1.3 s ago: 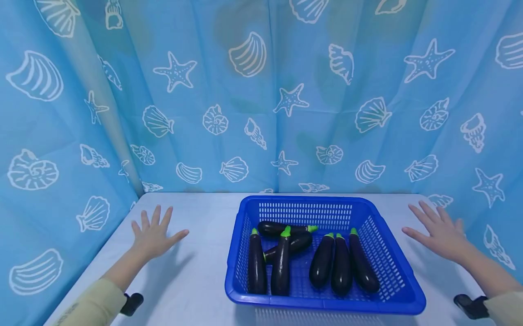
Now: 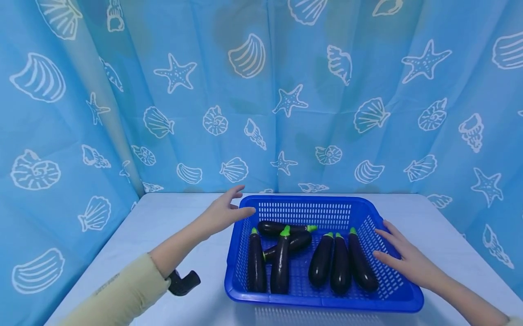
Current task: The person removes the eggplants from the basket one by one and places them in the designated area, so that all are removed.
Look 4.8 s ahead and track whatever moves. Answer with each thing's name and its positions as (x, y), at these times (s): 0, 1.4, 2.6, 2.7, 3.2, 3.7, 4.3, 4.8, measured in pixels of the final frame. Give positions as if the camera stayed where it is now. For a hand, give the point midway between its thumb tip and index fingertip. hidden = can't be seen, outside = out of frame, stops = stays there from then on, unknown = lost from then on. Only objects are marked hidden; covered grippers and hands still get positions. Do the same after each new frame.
purple eggplant with green stem: (362, 264) (362, 264) (362, 264) (362, 264) (369, 270) (370, 266) (371, 258) (361, 237)
left hand: (254, 195) (341, 217) (363, 245) (363, 245) (363, 250) (367, 254) (370, 242) (362, 223)

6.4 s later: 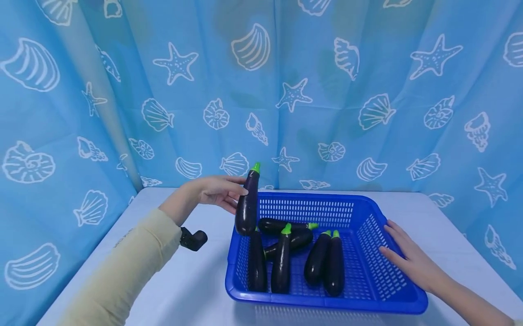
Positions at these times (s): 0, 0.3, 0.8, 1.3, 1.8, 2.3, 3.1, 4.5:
purple eggplant with green stem: (248, 203) (220, 204) (180, 214) (158, 224) (144, 231) (135, 241) stops
left hand: (254, 186) (228, 186) (190, 197) (167, 208) (155, 214) (148, 224) (155, 207) (301, 169)

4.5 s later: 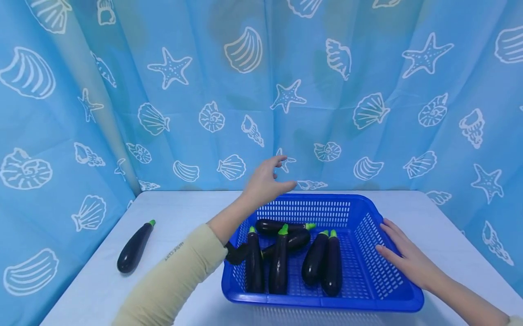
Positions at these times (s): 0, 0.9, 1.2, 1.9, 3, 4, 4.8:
purple eggplant with green stem: (332, 265) (332, 265) (332, 265) (346, 272) (333, 227) (259, 196) (181, 215)
left hand: (295, 169) (347, 226) (349, 238) (354, 263) (339, 217) (268, 182) (193, 202)

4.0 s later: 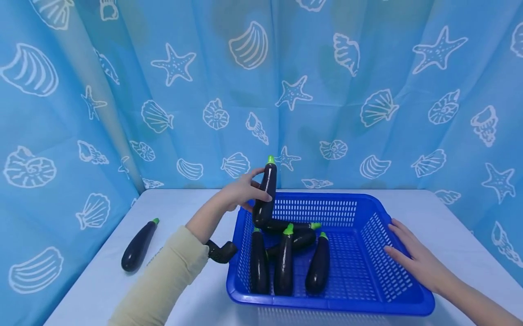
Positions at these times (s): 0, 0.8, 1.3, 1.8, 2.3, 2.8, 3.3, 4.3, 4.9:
purple eggplant with green stem: (265, 196) (185, 214) (156, 237) (150, 248) (150, 252) (173, 245) stops
left hand: (273, 181) (197, 200) (169, 224) (163, 240) (167, 232) (211, 202) (259, 194) (325, 235) unknown

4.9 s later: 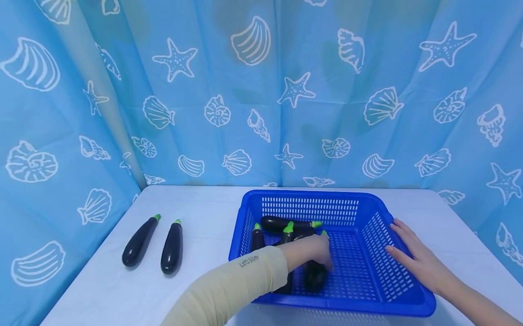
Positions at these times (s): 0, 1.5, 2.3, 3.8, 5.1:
purple eggplant with green stem: hidden (277, 218) (205, 224) (182, 248) (184, 242)

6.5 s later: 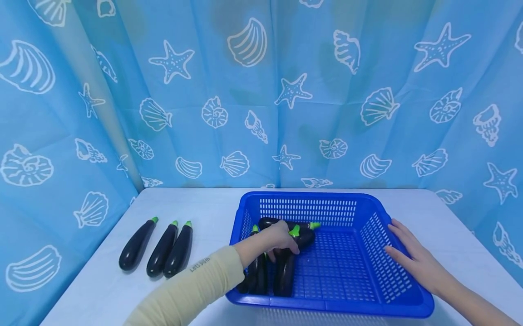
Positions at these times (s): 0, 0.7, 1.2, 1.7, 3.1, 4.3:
purple eggplant with green stem: (285, 264) (286, 263) (286, 250) (254, 218) (195, 248) (192, 256)
left hand: (296, 239) (298, 244) (294, 226) (261, 195) (206, 227) (199, 204)

